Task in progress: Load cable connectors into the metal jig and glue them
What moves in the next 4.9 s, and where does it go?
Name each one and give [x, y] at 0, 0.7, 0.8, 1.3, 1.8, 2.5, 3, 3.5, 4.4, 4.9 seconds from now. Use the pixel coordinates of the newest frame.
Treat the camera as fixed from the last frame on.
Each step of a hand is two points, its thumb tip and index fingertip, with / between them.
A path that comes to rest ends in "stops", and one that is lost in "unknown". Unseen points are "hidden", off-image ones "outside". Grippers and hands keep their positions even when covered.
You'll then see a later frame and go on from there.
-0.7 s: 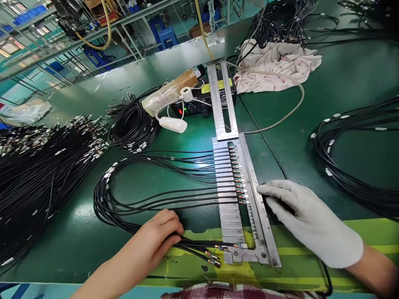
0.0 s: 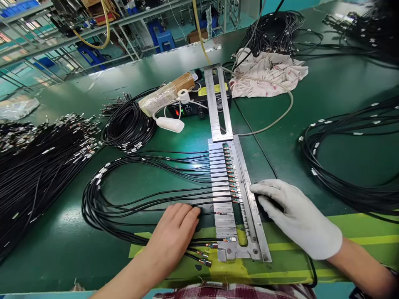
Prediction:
black cable with connector: [204, 213] [224, 210] [223, 206] [224, 206] [222, 206] [224, 210] stops
black cable with connector: [213, 240] [213, 240] [213, 240] [213, 240] [213, 240] [218, 215] [225, 215] [224, 212] hidden hidden
black cable with connector: hidden hidden hidden hidden hidden hidden hidden hidden [195, 247] [224, 255]
left hand: [193, 217]/[199, 213] [213, 210]/[221, 210] [212, 209]/[220, 209] [209, 207]/[224, 207] [200, 212]/[222, 206] [205, 218]/[217, 216] [206, 215]/[224, 212] [210, 217]/[224, 214] [181, 250]/[187, 252] [216, 258]/[223, 252]
right hand: [263, 197]/[250, 188] [264, 199]/[251, 189] [264, 199]/[251, 190] [263, 197]/[251, 189] [264, 197]/[251, 189] [266, 208]/[253, 198] [267, 207]/[254, 197] [267, 205]/[253, 197] [269, 217]/[256, 208] [268, 215]/[255, 207]

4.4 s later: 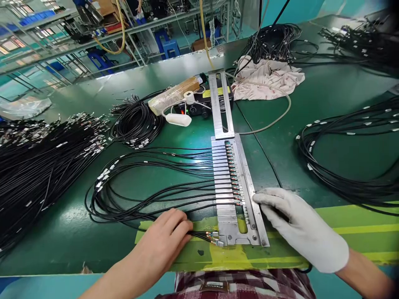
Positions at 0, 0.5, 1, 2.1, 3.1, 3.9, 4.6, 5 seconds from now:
black cable with connector: [197, 233] [225, 239] [215, 213] [226, 208] stops
black cable with connector: hidden hidden [227, 242] [227, 242] [228, 247] [227, 215] stops
left hand: [185, 234]/[190, 237] [218, 240]/[224, 236] [208, 213]/[217, 210] [212, 215]/[230, 208] [202, 238]/[213, 237] [204, 222]/[222, 214] [202, 219]/[222, 214] [205, 246]/[213, 246]

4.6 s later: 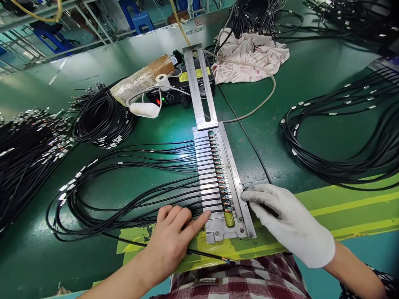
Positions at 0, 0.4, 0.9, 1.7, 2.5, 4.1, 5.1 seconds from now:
hinged slotted metal jig lid: [201, 87] [201, 87] [201, 87] [201, 87] [201, 87] [212, 184] [207, 152]
black cable with connector: [212, 256] [210, 251] [216, 219] [215, 217] [211, 219] hidden hidden
left hand: [185, 221]/[207, 212] [189, 250]/[198, 248] [190, 233]/[212, 221] [196, 232]/[211, 219] [203, 170]/[204, 149] [192, 148]/[194, 137] [214, 233]/[223, 215]
right hand: [255, 202]/[243, 197] [255, 204]/[242, 198] [255, 202]/[243, 197] [255, 202]/[244, 197] [243, 148]/[232, 145] [230, 242]/[235, 231] [234, 179]/[226, 177]

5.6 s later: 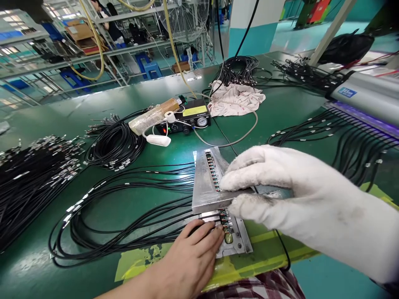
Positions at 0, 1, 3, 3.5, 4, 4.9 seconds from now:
hinged slotted metal jig lid: [211, 179] [215, 198] [212, 190] stops
taped cardboard sleeve: [154, 116] [154, 116] [238, 175] [197, 96] [180, 100] [180, 103]
glue syringe with hose: hidden hidden [278, 132] [302, 125] [279, 130] [251, 143]
left hand: [216, 258]/[231, 239] [199, 155]/[196, 150] [201, 185]/[198, 202] [179, 109]/[179, 95] [170, 74]/[165, 75] [195, 157]/[191, 146]
right hand: [228, 197]/[224, 194] [239, 239]/[225, 218] [292, 121]/[247, 125] [327, 105]/[297, 110] [283, 119]/[267, 127] [245, 139]/[239, 141]

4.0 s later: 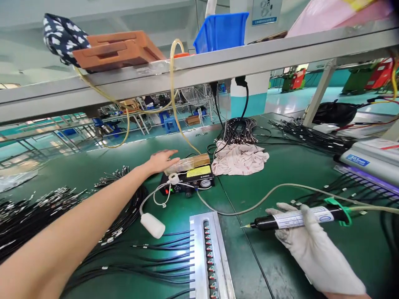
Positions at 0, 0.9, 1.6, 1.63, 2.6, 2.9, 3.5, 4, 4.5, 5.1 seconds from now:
glue syringe with hose: [298, 218] [265, 235] [271, 233] [271, 233] [268, 232] [268, 231] [268, 229] [265, 229] [250, 221] [244, 241]
white gooseneck LED lamp: [153, 225] [153, 225] [153, 225] [153, 225] [156, 223] [173, 219] [188, 232] stops
left hand: [179, 149]/[175, 149] [198, 234]/[194, 216] [199, 233]/[196, 215] [199, 233]/[196, 216] [163, 210]/[154, 202] [161, 213]/[162, 216] [152, 199]/[152, 191] [155, 198]/[158, 191] [204, 256]/[201, 225] [202, 258]/[198, 220]
right hand: [299, 208]/[281, 206] [256, 230]/[249, 225] [260, 222]/[253, 223] [260, 222]/[254, 223] [258, 222]/[250, 224] [257, 221]/[249, 222] [258, 221]/[250, 222] [258, 220]/[251, 222] [218, 218]/[220, 217] [219, 226]/[215, 228]

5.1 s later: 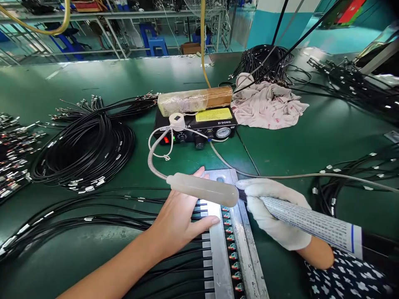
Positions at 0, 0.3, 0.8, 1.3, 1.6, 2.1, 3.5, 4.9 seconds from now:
glue syringe with hose: [312, 224] [310, 225] [310, 232] [311, 232] [310, 235] [309, 230] [308, 232] [305, 229]
right hand: [251, 191]/[247, 195] [247, 193]/[245, 194] [246, 198]/[244, 197] [247, 200]/[246, 198] [245, 202]/[244, 199] [246, 199]/[243, 195] stops

